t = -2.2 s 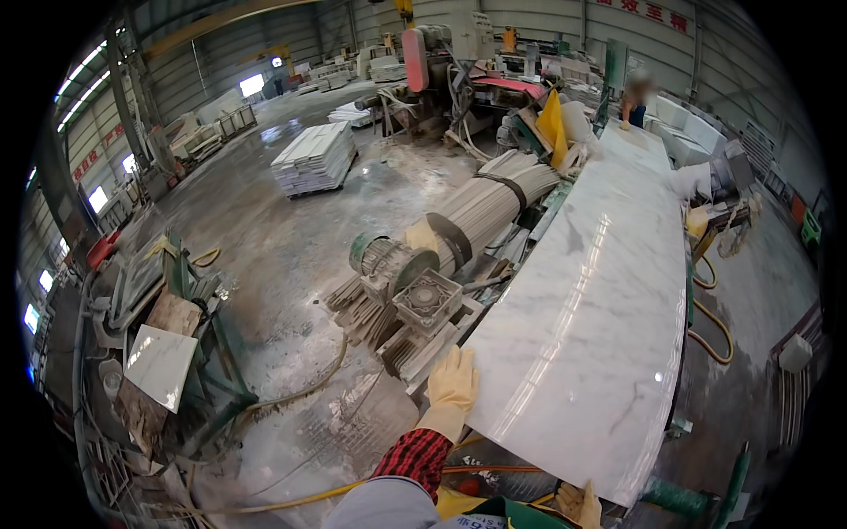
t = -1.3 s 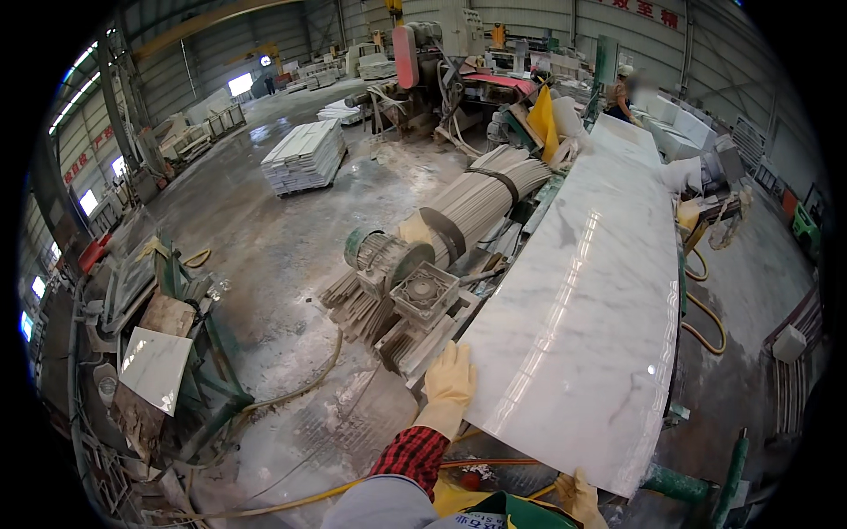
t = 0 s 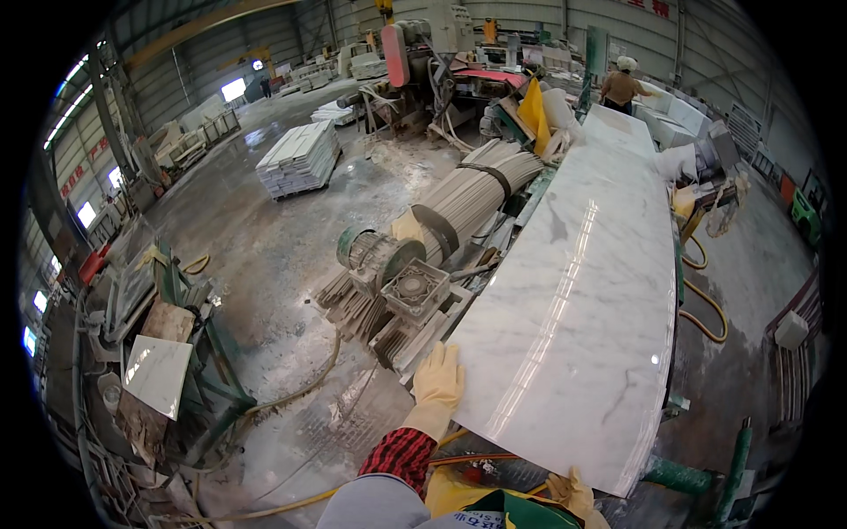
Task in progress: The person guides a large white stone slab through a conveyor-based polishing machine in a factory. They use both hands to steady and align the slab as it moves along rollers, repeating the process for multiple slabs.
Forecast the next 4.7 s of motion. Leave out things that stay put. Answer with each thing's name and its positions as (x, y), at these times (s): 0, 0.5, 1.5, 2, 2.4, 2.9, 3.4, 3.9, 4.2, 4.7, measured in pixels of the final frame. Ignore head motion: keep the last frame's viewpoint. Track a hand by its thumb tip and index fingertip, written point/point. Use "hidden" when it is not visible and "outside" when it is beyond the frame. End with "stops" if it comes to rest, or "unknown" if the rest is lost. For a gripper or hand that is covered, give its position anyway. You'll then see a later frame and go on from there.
white marble slab: (547, 409) (544, 411) (553, 406) (574, 424) (717, 422) outside outside hidden hidden hidden
left hand: (461, 368)/(454, 347) (463, 365)/(459, 342) (548, 353)/(532, 342) (560, 363)/(532, 350) (666, 365)/(635, 369) (704, 500)/(683, 506) outside/(674, 527) outside outside outside
right hand: (573, 474)/(566, 466) (574, 475)/(560, 472) (569, 477)/(544, 484) (597, 491)/(596, 483) (718, 474)/(718, 467) unknown

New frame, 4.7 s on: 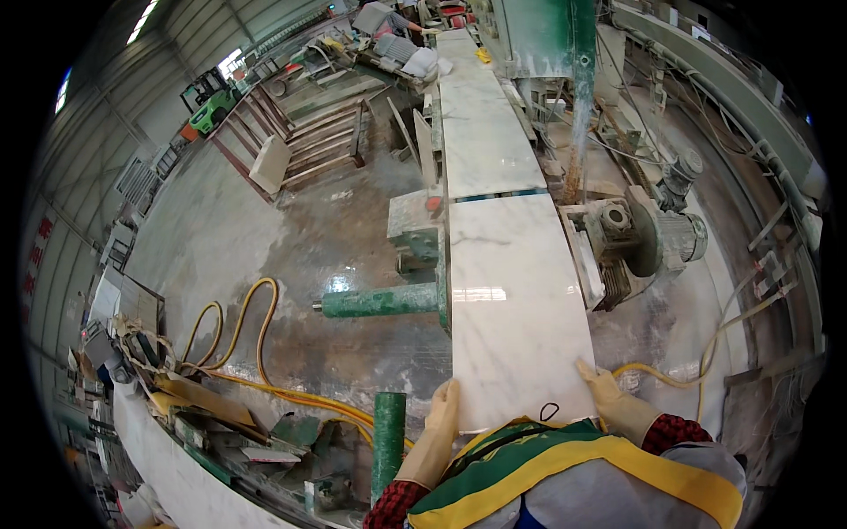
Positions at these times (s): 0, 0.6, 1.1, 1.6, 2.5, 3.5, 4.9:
white marble slab: (519, 307) (517, 274) (510, 263) (505, 269) (450, 318) stops
left hand: (454, 384)/(456, 382) (459, 366)/(460, 369) (460, 363)/(458, 370) (467, 388)/(475, 391) (463, 366)/(451, 358) outside outside
right hand: (577, 362)/(571, 367) (579, 348)/(573, 354) (577, 347)/(573, 357) (576, 337)/(576, 347) (518, 342)/(498, 325) (509, 313)/(488, 296) (466, 370)/(466, 380)

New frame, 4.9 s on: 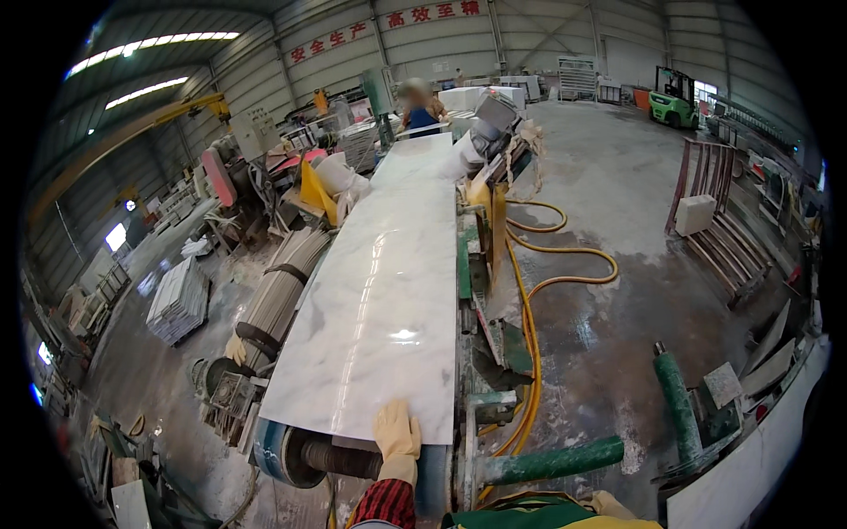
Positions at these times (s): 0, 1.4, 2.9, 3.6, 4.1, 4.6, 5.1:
left hand: (415, 419)/(404, 402) (406, 429)/(394, 413) (405, 436)/(392, 420) (405, 439)/(392, 423) (385, 425)/(375, 406) (377, 434)/(364, 418) (379, 433)/(368, 416)
right hand: (596, 492)/(585, 495) (576, 498)/(565, 505) (574, 507)/(565, 513) (569, 510)/(563, 515) (569, 522)/(569, 517) outside outside

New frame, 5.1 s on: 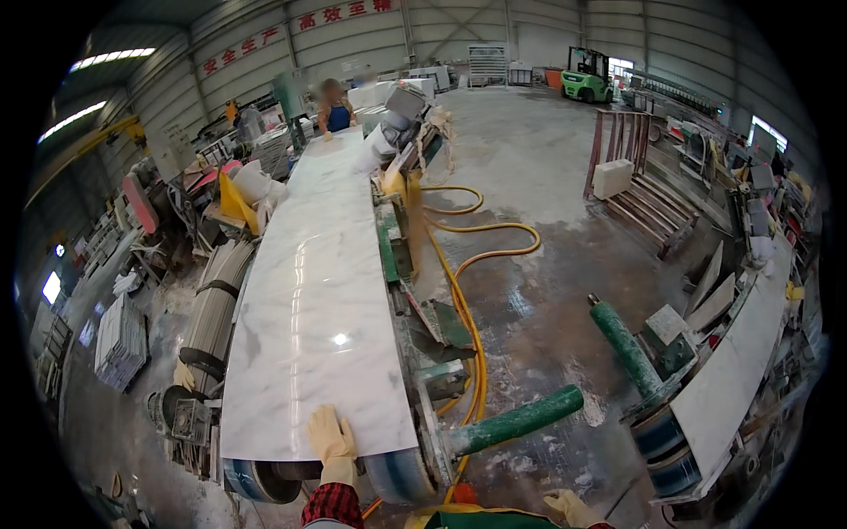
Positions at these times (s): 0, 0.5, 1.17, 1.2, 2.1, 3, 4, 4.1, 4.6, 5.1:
left hand: (345, 422)/(331, 408) (345, 421)/(330, 407) (330, 463)/(324, 422) (321, 469)/(318, 426) (295, 447)/(291, 422) (300, 446)/(293, 426) (298, 448)/(291, 428) (299, 450)/(292, 429) (301, 456)/(292, 436) (303, 459)/(295, 439)
right hand: (543, 498)/(542, 496) outside (482, 501)/(483, 498) (478, 499)/(480, 497) (444, 460)/(444, 446) (389, 466)/(389, 442) (390, 474)/(390, 449) (388, 473)/(390, 449) (382, 442)/(386, 412) (373, 405)/(378, 380)

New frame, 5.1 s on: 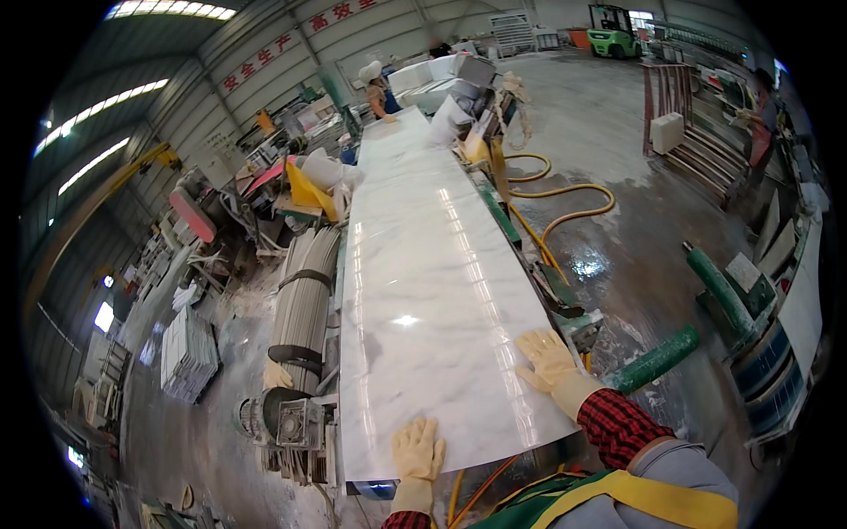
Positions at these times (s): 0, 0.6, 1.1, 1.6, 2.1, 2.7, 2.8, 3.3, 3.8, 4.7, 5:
white marble slab: (454, 401) (454, 401) (454, 401) (454, 401) (454, 401) (419, 410) (419, 408) (431, 396) (424, 405) (459, 424) (467, 429)
left hand: (442, 442)/(432, 421) (446, 446)/(436, 426) (447, 444)/(437, 423) (448, 445)/(437, 426) (428, 481)/(419, 468) (381, 504)/(366, 495) (382, 491)/(371, 483) (384, 459)/(369, 451) (384, 461)/(371, 452) (348, 448)/(356, 452) (339, 470)/(339, 465)
right hand: (519, 369)/(521, 342) (521, 349)/(525, 320) (542, 384)/(545, 354) (567, 435)/(570, 404) (503, 463)/(482, 428) (525, 422)/(483, 406) (526, 418)/(484, 403) (539, 416)/(495, 396) (533, 420)/(493, 402) (491, 467)/(473, 448) (486, 469)/(475, 450)

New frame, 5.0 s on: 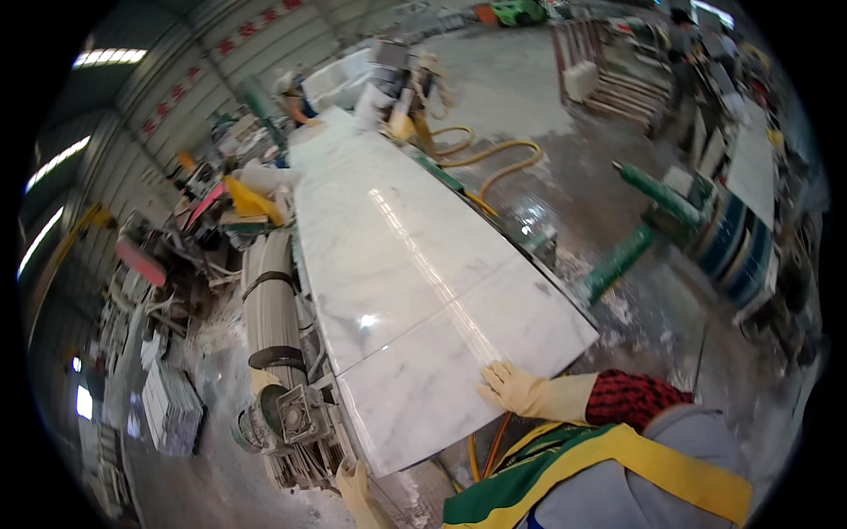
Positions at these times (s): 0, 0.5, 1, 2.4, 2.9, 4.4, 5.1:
white marble slab: (463, 364) (469, 363) (473, 376) (686, 235) (698, 293) (729, 258) (731, 254)
left hand: (354, 456)/(351, 453) (423, 387)/(404, 358) (410, 361)/(392, 337) (651, 229)/(635, 247) (680, 263)/(662, 281) (690, 260)/(688, 268) (694, 256)/(691, 264)
right hand: (496, 399)/(478, 383) (520, 408)/(501, 390) (526, 395)/(527, 412) (732, 223)/(728, 228) (739, 286)/(737, 293) (736, 312)/(730, 319) (739, 307)/(733, 314)

